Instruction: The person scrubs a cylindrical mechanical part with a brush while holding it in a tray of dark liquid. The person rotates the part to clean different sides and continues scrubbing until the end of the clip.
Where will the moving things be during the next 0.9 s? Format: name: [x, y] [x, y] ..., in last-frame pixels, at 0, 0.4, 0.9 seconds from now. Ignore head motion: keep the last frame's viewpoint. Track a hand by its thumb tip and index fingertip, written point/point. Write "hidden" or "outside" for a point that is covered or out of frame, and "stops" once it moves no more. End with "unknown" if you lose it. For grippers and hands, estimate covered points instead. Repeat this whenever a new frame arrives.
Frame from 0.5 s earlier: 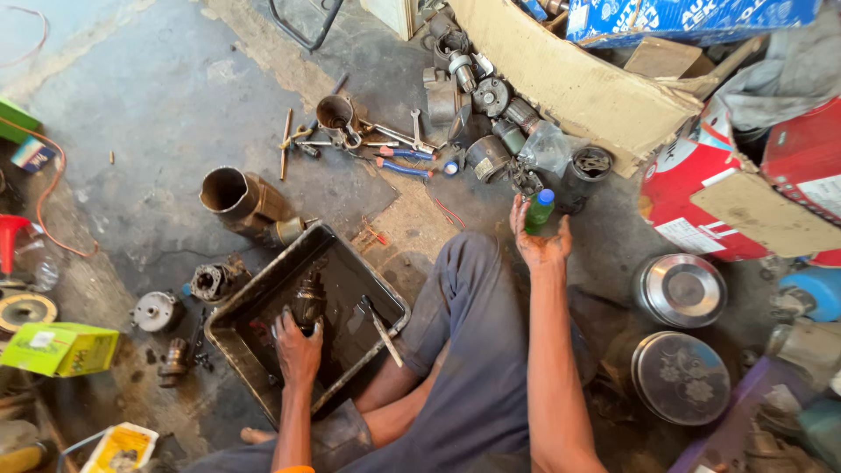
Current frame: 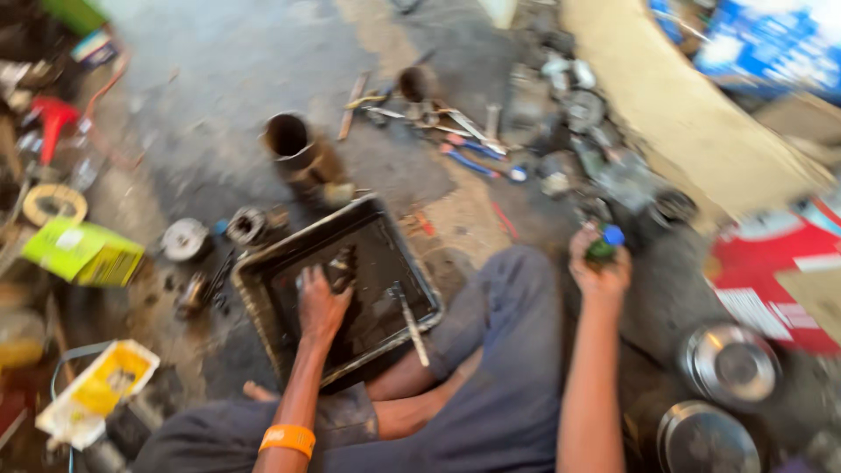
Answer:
green plastic bottle with blue cap: [605, 247] [554, 165] [413, 144]
left hand: [351, 289]/[315, 264] [345, 271]/[342, 276] [328, 261]/[337, 267]
right hand: [619, 243]/[597, 225] [589, 158]/[540, 164] [440, 138]/[413, 149]

